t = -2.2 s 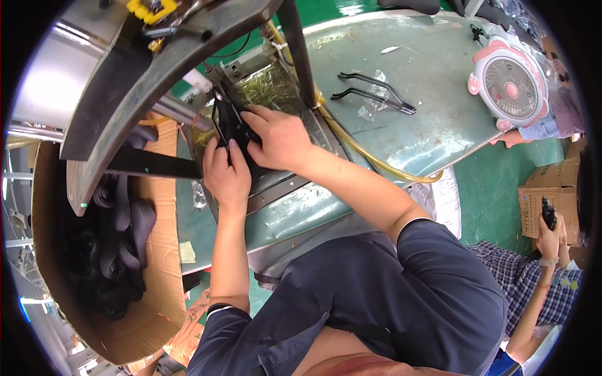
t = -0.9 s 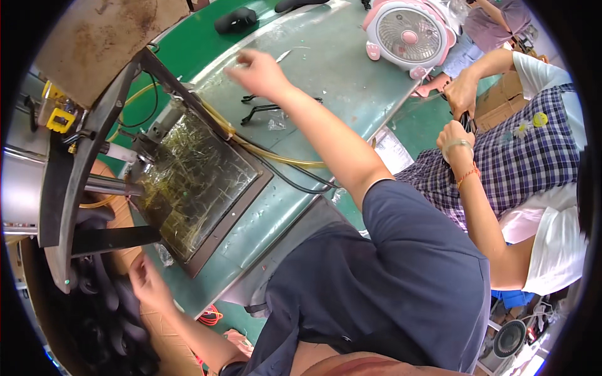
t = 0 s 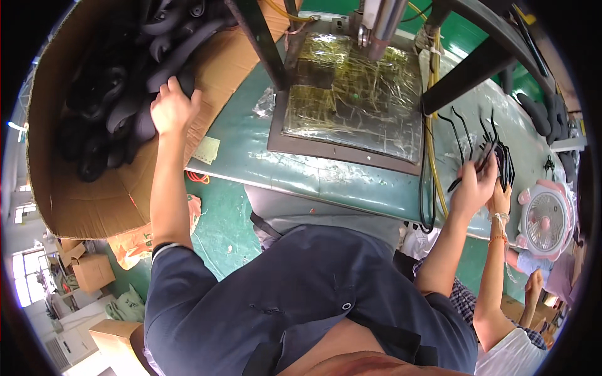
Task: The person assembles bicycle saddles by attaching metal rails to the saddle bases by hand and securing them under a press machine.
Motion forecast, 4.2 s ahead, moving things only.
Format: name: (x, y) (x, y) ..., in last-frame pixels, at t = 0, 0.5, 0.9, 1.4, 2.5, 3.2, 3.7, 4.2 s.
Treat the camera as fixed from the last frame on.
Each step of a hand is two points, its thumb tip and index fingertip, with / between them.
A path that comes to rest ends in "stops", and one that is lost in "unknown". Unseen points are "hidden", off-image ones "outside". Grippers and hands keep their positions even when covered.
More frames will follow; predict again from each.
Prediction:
black bicycle saddle: (162, 105) (181, 101) (303, 135) (336, 152) (348, 122) (356, 96) (358, 100) (482, 167)
black metal saddle rail: (480, 146) (406, 140) (364, 148) (348, 165) (364, 109) (369, 85) (370, 90) hidden
left hand: (191, 94)/(169, 82) (128, 117)/(144, 105) (271, 162)/(249, 144) (311, 119)/(306, 108) (326, 134)/(309, 110) (347, 106)/(336, 110) (347, 97)/(336, 77) (348, 132)/(352, 128)
right hand: (467, 161)/(484, 145) (398, 175)/(418, 135) (377, 165)/(380, 135) (363, 162)/(358, 150) (355, 131)/(383, 101) (365, 116)/(374, 94) (370, 98)/(396, 75) (434, 159)/(452, 143)

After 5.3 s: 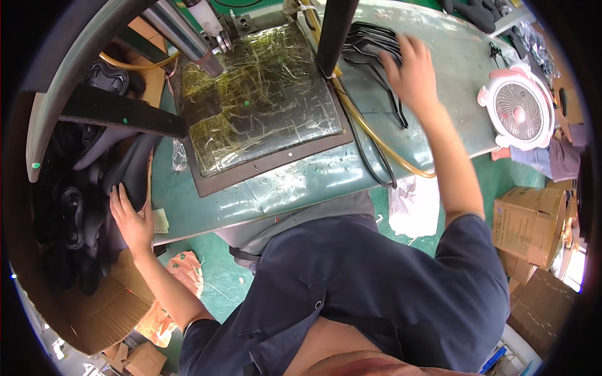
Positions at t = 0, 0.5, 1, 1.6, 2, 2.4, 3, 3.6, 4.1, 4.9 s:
black bicycle saddle: (134, 179) (134, 183) (261, 176) (268, 181) (263, 181) (263, 183) (244, 112) (244, 106) (376, 142) hidden
black bicycle saddle: hidden hidden (137, 157) (137, 157) (137, 157) (137, 157) (137, 157) (137, 157) (137, 157) (189, 185)
black metal saddle rail: (384, 86) (374, 109) (294, 169) (261, 193) (255, 194) (263, 190) (242, 96) (247, 91) hidden hidden
left hand: (139, 202)/(119, 183) (121, 209)/(108, 190) (216, 174)/(209, 151) (205, 160)/(214, 148) (208, 161)/(217, 150) (212, 159)/(222, 148) (240, 119)/(232, 129) (236, 104)/(213, 96) (286, 149)/(285, 135) (190, 174)/(167, 148)
right hand: (381, 59)/(390, 34) (396, 115)/(397, 91) (329, 149)/(320, 136) (282, 181)/(276, 173) (272, 181)/(269, 174) (265, 179)/(263, 173) (259, 121)/(258, 91) (248, 101)/(272, 58) (368, 98)/(352, 94) (402, 47)/(394, 33)

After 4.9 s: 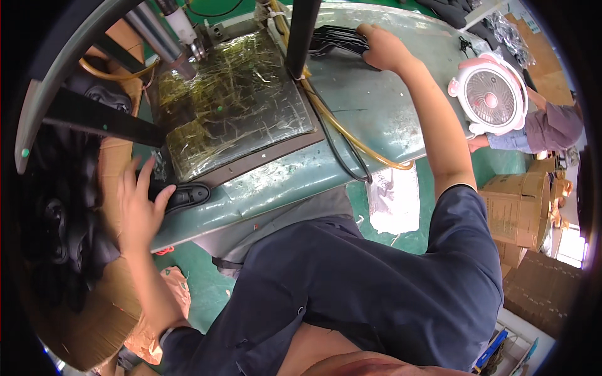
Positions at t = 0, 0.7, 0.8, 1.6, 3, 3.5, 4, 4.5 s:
black bicycle saddle: (167, 195) (242, 174) (242, 174) (240, 185) (218, 109) (345, 92) outside hidden
black bicycle saddle: hidden hidden hidden hidden hidden hidden (79, 244) (101, 220)
black metal saddle rail: (346, 39) (294, 163) (283, 171) (246, 185) (216, 97) hidden hidden hidden
black metal saddle rail: hidden hidden hidden hidden hidden hidden (336, 42) (349, 45)
left hand: (168, 184)/(144, 159) (215, 156)/(198, 145) (211, 159)/(196, 147) (183, 161)/(197, 150) (212, 119)/(188, 109) (174, 164)/(174, 147) (110, 241)/(90, 238) (87, 243)/(65, 238)
right hand: (368, 46)/(360, 33) (310, 172)/(302, 137) (299, 174)/(289, 147) (248, 176)/(243, 171) (220, 102)/(242, 61) (319, 115)/(336, 81) (349, 54)/(348, 42) (376, 55)/(372, 47)

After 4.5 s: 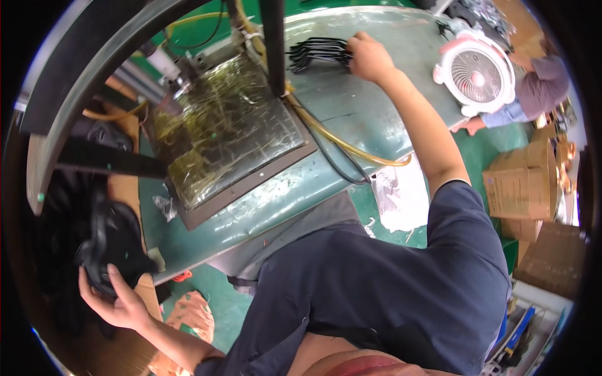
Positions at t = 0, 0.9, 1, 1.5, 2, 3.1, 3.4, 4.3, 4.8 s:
black bicycle saddle: (115, 246) (228, 210) (225, 205) (224, 208) (218, 211) (204, 128) (210, 118) outside outside
black metal saddle rail: (327, 52) (272, 190) (267, 192) (249, 206) (242, 208) (196, 117) (206, 113) hidden hidden
left hand: (103, 268)/(82, 264) (220, 175)/(208, 169) (203, 180)/(199, 173) (182, 193)/(193, 182) (184, 194)/(198, 182) (197, 136)/(194, 146) (203, 138)/(179, 133) (132, 210)/(129, 204) (110, 232)/(88, 233)
right hand: (355, 56)/(349, 50) (284, 175)/(271, 166) (275, 181)/(263, 175) (255, 195)/(244, 190) (245, 198)/(238, 196) (212, 130)/(205, 100) (205, 132)/(220, 80) (313, 18)/(350, 8) (314, 78)/(320, 48)

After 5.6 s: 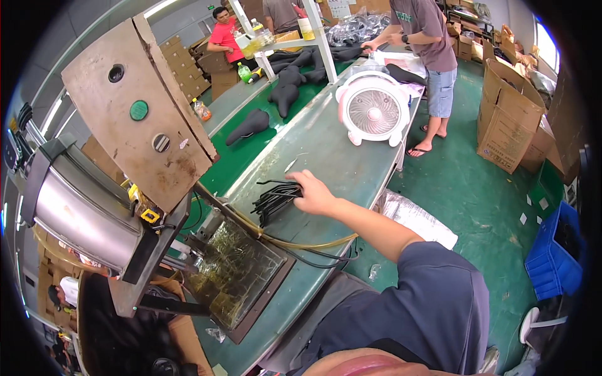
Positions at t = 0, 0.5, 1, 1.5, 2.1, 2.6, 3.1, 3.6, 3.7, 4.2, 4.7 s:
black bicycle saddle: (167, 367) (206, 363) (271, 305) (262, 309) (269, 316) (230, 281) (226, 283) (277, 288) (292, 230) (240, 150) hidden
black metal saddle rail: (282, 191) (310, 203) (278, 300) (262, 308) (267, 306) (220, 271) (220, 275) (262, 279) (269, 228) hidden hidden
left hand: outside (205, 371)/(195, 366) (233, 307)/(229, 301) (225, 311)/(227, 302) (256, 307)/(243, 301) (227, 284)/(227, 290) (221, 284)/(206, 284) (230, 302)/(235, 293) (226, 307)/(230, 297) (210, 343)/(210, 340) outside
right hand: (297, 200)/(289, 183) (322, 222)/(316, 205) (280, 291)/(273, 289) (262, 299)/(258, 296) (260, 298)/(255, 296) (240, 277)/(228, 265) (224, 278)/(221, 253) (270, 279)/(256, 251) (272, 264)/(267, 240) (254, 157)/(260, 152) (247, 197)/(251, 191)

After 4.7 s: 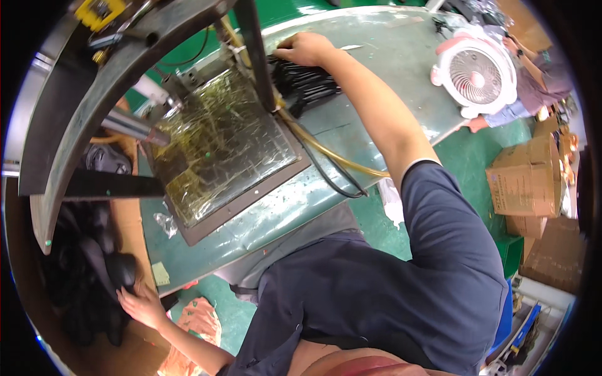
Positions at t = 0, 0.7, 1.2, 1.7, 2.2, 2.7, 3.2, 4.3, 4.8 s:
black bicycle saddle: (120, 274) (130, 298) (213, 204) (223, 207) (231, 218) (228, 224) (231, 220) (204, 167) (352, 67)
black metal saddle rail: hidden (326, 88) (323, 79) (345, 121) (260, 207) (250, 211) (238, 206) (210, 143) hidden
left hand: (135, 282)/(119, 284) (118, 313)/(111, 310) (179, 220)/(162, 210) (183, 203)/(172, 187) (184, 203)/(184, 189) (183, 202)/(190, 187) (212, 205)/(198, 192) (203, 162)/(183, 152) (170, 212)/(174, 197)
right hand: (278, 53)/(283, 49) (358, 89)/(342, 69) (349, 93)/(342, 84) (351, 142)/(350, 116) (271, 193)/(264, 188) (254, 201)/(251, 195) (236, 200)/(230, 191) (238, 137)/(238, 103) (320, 110)/(330, 97)

